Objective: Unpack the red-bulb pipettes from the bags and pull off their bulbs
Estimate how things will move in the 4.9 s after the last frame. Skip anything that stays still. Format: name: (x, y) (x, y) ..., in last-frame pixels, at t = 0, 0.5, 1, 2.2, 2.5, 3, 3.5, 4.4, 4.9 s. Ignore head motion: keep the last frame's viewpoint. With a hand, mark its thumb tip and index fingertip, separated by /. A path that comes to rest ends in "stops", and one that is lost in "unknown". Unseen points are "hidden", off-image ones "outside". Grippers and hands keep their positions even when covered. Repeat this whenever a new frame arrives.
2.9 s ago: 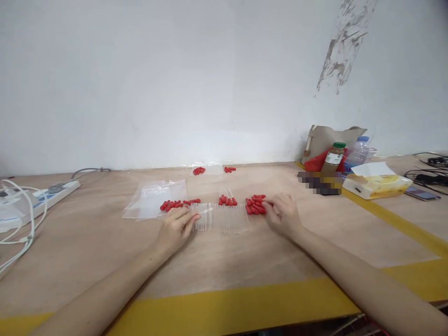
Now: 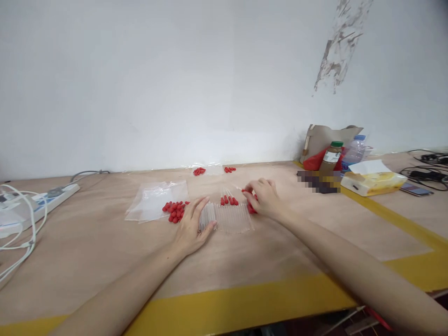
clear glass pipette tube: (240, 190) (234, 225) (233, 230) (220, 211) hidden hidden hidden hidden hidden
red rubber bulb: (241, 214) (244, 224) (243, 229) (266, 191) (267, 195) hidden hidden hidden hidden
clear glass pipette tube: hidden (236, 191) (236, 191) (236, 191) (236, 191) (236, 191) (234, 188) (233, 227) (215, 201)
red rubber bulb: hidden (243, 198) (243, 198) (243, 198) (243, 198) (243, 198) (242, 208) (240, 227) (278, 184)
left hand: (213, 220)/(210, 199) (227, 229)/(230, 225) (225, 230)/(229, 230) (217, 220)/(224, 213) (222, 227)/(226, 217) (224, 230)/(224, 217) (207, 209)/(203, 195) (227, 230)/(230, 229) (210, 209)/(218, 200)
right hand: (246, 192)/(246, 194) (243, 226)/(241, 222) (245, 228)/(245, 228) (266, 193)/(267, 193) (265, 194)/(265, 196) (263, 187)/(261, 188) (234, 183)/(239, 186) (244, 227)/(243, 228) (278, 186)/(276, 184)

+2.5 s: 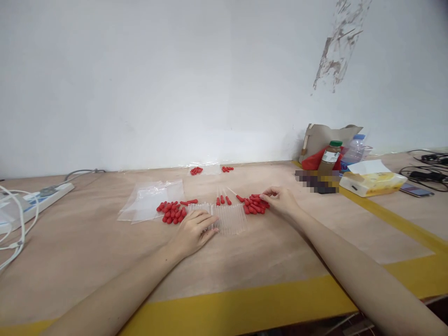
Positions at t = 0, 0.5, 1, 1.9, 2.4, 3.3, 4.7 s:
clear glass pipette tube: (232, 191) (232, 191) (230, 188) (226, 230) (208, 202) hidden hidden
red rubber bulb: (240, 199) (240, 199) (239, 209) (235, 228) (275, 185) hidden hidden
left hand: (216, 229)/(221, 219) (218, 232)/(220, 218) (202, 210)/(197, 196) (222, 232)/(225, 231) (205, 210)/(213, 200) (219, 226)/(223, 209) (224, 228)/(224, 215)
right hand: (262, 195)/(263, 197) (260, 188)/(259, 188) (231, 184)/(236, 187) (239, 229)/(239, 230) (275, 187)/(274, 184) (267, 190)/(266, 194) (228, 197)/(232, 199)

